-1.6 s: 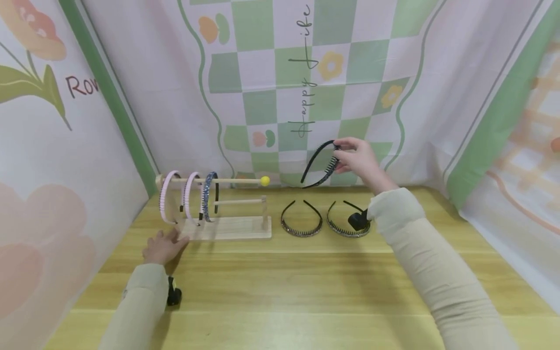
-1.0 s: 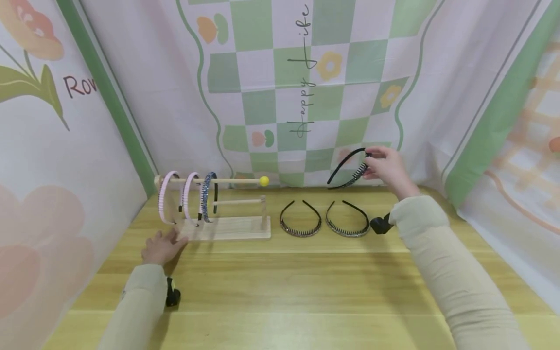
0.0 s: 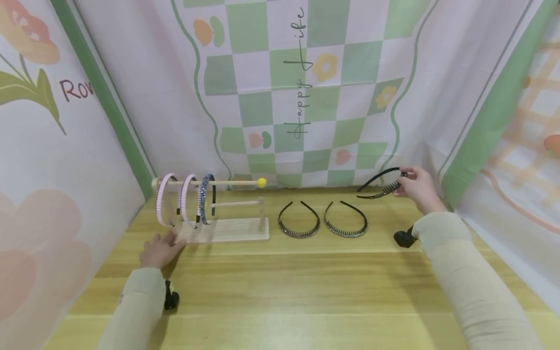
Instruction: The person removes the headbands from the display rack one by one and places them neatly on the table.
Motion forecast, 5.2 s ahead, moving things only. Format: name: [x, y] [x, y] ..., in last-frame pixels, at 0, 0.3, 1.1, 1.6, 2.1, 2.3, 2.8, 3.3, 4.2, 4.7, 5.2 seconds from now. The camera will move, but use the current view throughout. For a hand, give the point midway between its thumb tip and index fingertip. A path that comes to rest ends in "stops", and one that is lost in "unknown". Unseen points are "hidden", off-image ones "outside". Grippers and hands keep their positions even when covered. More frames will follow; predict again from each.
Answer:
black toothed headband: [391, 188] [394, 195] [397, 212] [394, 221] [391, 230] stops
right hand: [411, 173] [415, 181] [420, 201] [418, 221] [411, 232] [409, 233] [410, 222] [403, 197] [361, 155] [329, 141] [293, 138]

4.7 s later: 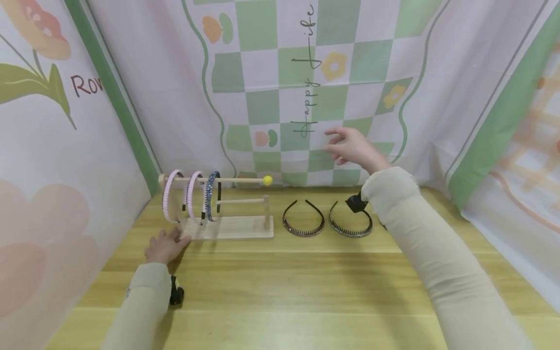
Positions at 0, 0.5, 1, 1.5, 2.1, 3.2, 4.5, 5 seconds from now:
blue beaded headband: [208, 194] [208, 194] [208, 194] [208, 194] [208, 194] [209, 196] [231, 177] [251, 173]
right hand: [337, 140] [300, 137] [271, 143] [255, 152] [230, 167] [216, 182] [240, 161] [260, 155]

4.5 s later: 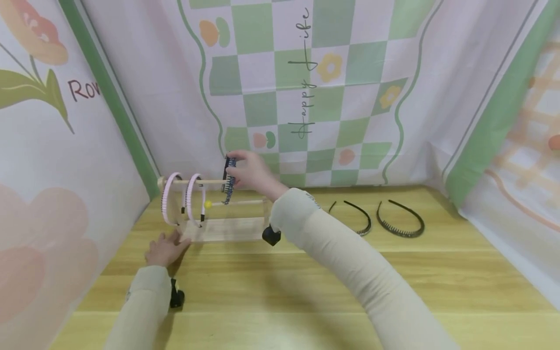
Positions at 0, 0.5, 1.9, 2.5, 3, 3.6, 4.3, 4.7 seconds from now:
blue beaded headband: [230, 179] [250, 174] [300, 182] [314, 207] [321, 235] [325, 255] [321, 282] [317, 293]
right hand: [238, 163] [258, 156] [311, 165] [324, 190] [330, 218] [337, 237] [346, 273] [347, 284]

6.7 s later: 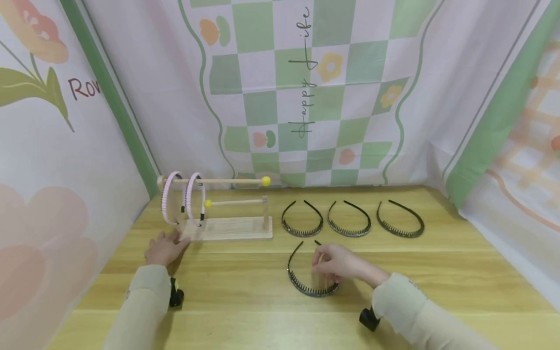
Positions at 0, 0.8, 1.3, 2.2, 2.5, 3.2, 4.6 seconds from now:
right hand: [325, 268] [313, 217] [290, 188] [240, 163] [229, 160] [210, 172] [199, 186]

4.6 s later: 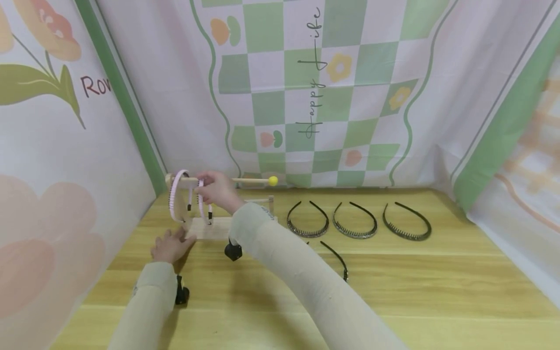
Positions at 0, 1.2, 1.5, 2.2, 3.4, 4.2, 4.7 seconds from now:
pink toothed headband: [200, 196] [225, 173] [238, 171] [271, 168] [324, 172] [360, 185] [376, 205]
right hand: [207, 185] [234, 163] [247, 159] [280, 158] [332, 161] [367, 178] [384, 196]

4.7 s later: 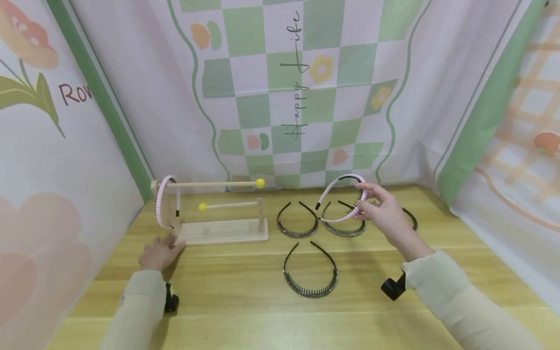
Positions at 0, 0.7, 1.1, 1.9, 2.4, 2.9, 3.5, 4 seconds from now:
pink toothed headband: [360, 203] [372, 231] [374, 244] [374, 271] [369, 287] [368, 291] stops
right hand: [367, 194] [379, 220] [384, 230] [392, 268] [383, 285] [378, 290] [376, 286] [375, 263]

